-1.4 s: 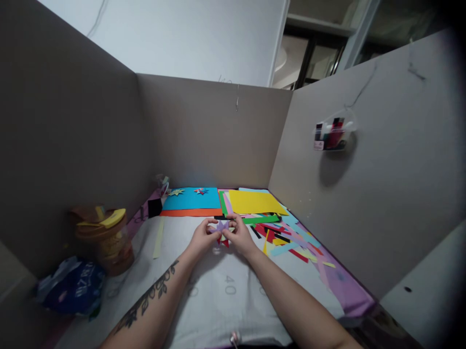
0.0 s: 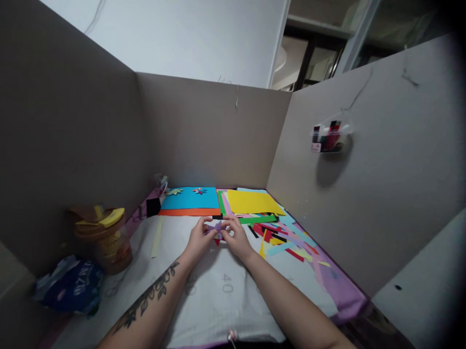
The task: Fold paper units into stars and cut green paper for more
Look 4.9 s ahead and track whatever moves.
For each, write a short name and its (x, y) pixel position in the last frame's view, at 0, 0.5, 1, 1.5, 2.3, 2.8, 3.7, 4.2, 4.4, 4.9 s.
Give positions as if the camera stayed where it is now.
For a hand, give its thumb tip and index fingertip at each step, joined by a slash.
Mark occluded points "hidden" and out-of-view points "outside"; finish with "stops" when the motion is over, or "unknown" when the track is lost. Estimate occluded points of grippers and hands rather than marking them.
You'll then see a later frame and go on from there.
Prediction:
left hand: (216, 231)/(212, 222) (218, 231)/(220, 227) (216, 230)/(220, 226) (217, 232)/(220, 229) (216, 230)/(218, 231) (218, 232)/(219, 227) (220, 231)/(213, 221) (216, 227)/(209, 221) (220, 234)/(213, 224) (221, 235)/(217, 235)
right hand: (224, 231)/(221, 229) (225, 228)/(223, 229) (225, 229)/(222, 226) (225, 230)/(222, 231) (224, 228)/(219, 228) (225, 230)/(221, 233) (224, 229)/(229, 218) stops

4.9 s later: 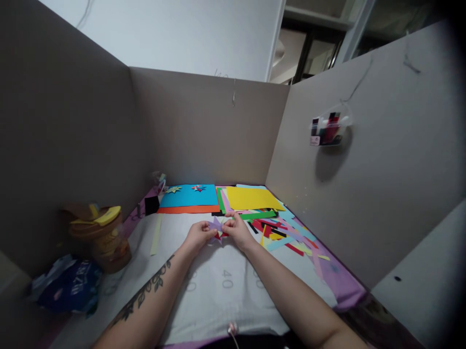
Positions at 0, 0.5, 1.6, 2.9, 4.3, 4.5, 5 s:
purple and red paper star: (218, 229) (216, 230) (216, 223) (187, 190) stops
bright yellow paper sheet: (253, 199) (253, 199) (253, 199) (253, 199) (251, 191) (248, 180) (255, 199)
left hand: (220, 231)/(216, 231) (219, 232)/(216, 229) (217, 224)/(211, 217) (191, 218)/(189, 218) (218, 242)/(224, 243) (217, 237)/(221, 238) (216, 234)/(219, 236)
right hand: (222, 227)/(227, 217) (220, 229)/(224, 220) (227, 221)/(225, 214) (192, 195)/(194, 197) (257, 184)/(254, 184) (256, 178)/(255, 176) (237, 208)/(232, 208)

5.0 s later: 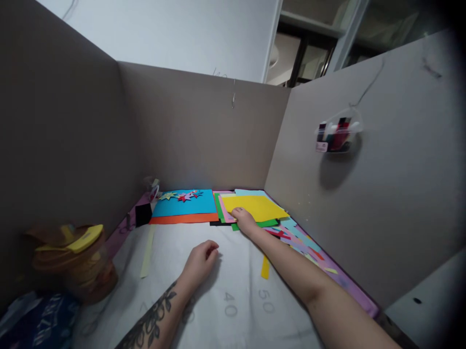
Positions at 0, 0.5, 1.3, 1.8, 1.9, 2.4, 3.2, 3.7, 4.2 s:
bright yellow paper sheet: (256, 207) (253, 205) (254, 197) (249, 202) stops
pale green paper sheet: (233, 210) (232, 213) (241, 183) (213, 192) (199, 208) (205, 282) (208, 281) (209, 280) (209, 253)
black and yellow utility knife: (272, 221) (272, 221) hidden hidden hidden (266, 216) (267, 196) (255, 210) (255, 210)
left hand: (216, 250)/(219, 251) (217, 258)/(223, 257) (217, 260)/(223, 259) (182, 224)/(193, 225) (168, 223)/(182, 222) (193, 247)/(191, 228) (190, 251)/(194, 234) (189, 251)/(194, 232) (185, 244)/(185, 226)
right hand: (237, 217)/(232, 217) (234, 220)/(235, 220) (243, 178)/(243, 178) (225, 168)/(220, 167) (218, 205)/(210, 204) (265, 218)/(267, 212) (273, 207)/(273, 202) (278, 289)/(259, 266) (244, 235)/(241, 222)

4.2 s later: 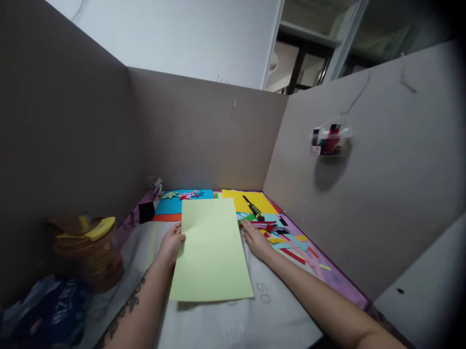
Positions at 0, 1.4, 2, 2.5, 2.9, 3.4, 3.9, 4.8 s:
pale green paper sheet: (210, 248) (225, 241) (223, 240) (213, 244) (214, 248) (214, 248) (214, 246) (199, 230)
pale green paper sheet: hidden hidden hidden (223, 260) (228, 261) (229, 262) (238, 236) (247, 203)
left hand: (188, 238)/(188, 222) (233, 292)/(234, 266) (232, 260)/(231, 264) (209, 227)/(220, 234) (215, 231)/(222, 235) (218, 234)/(224, 237) (220, 243)/(213, 244) (179, 240)/(182, 230)
right hand: (244, 232)/(240, 220) (245, 231)/(243, 218) (243, 227)/(241, 216) (225, 247)/(218, 234) (228, 247)/(220, 232) (227, 247)/(220, 233) (245, 226)/(232, 222) (253, 226)/(252, 207)

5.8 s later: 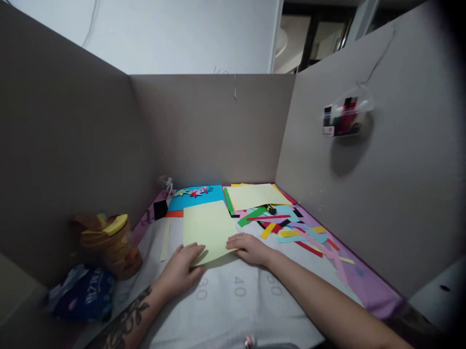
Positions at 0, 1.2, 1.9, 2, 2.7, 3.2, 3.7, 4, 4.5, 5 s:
left hand: (201, 270)/(208, 251) (189, 244)/(184, 254) (188, 245)/(183, 255) (189, 245)/(183, 254) (188, 245)/(181, 252) (190, 245)/(194, 244) (186, 248)/(190, 240) (188, 246)/(192, 241) (214, 264)/(215, 246) (189, 268)/(192, 253)
right hand: (236, 250)/(225, 249) (235, 228)/(239, 236) (236, 228)/(239, 234) (236, 228)/(240, 234) (237, 229)/(240, 234) (239, 229)/(240, 233) (172, 262)/(181, 234) (220, 247)/(225, 227) (233, 243)/(235, 227) (194, 272)/(189, 250)

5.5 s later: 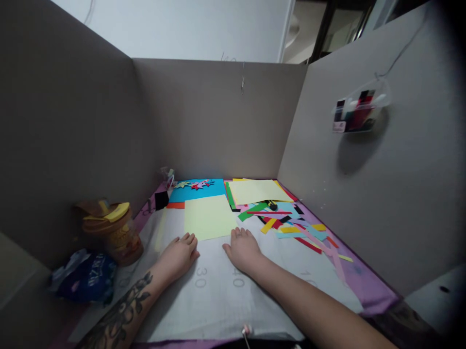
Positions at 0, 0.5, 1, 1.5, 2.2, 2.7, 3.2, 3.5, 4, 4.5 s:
pale green paper sheet: (209, 217) (209, 217) (209, 214) (208, 216) (210, 210) (206, 203) (210, 220) (206, 223) (205, 219) (204, 219)
left hand: (197, 252)/(199, 246) (203, 252)/(195, 240) (214, 236)/(212, 224) (181, 222)/(182, 216) (207, 226)/(202, 216) (211, 235)/(214, 238) (195, 243)/(206, 229) (191, 249)/(196, 245) (186, 236)/(186, 243) unknown
right hand: (226, 244)/(234, 230) (225, 247)/(233, 230) (223, 239)/(222, 228) (215, 252)/(212, 243) (215, 247)/(209, 231) (227, 232)/(225, 215) (235, 233)/(228, 232) (236, 233)/(228, 231) (234, 228)/(231, 229) (232, 219)/(235, 226)

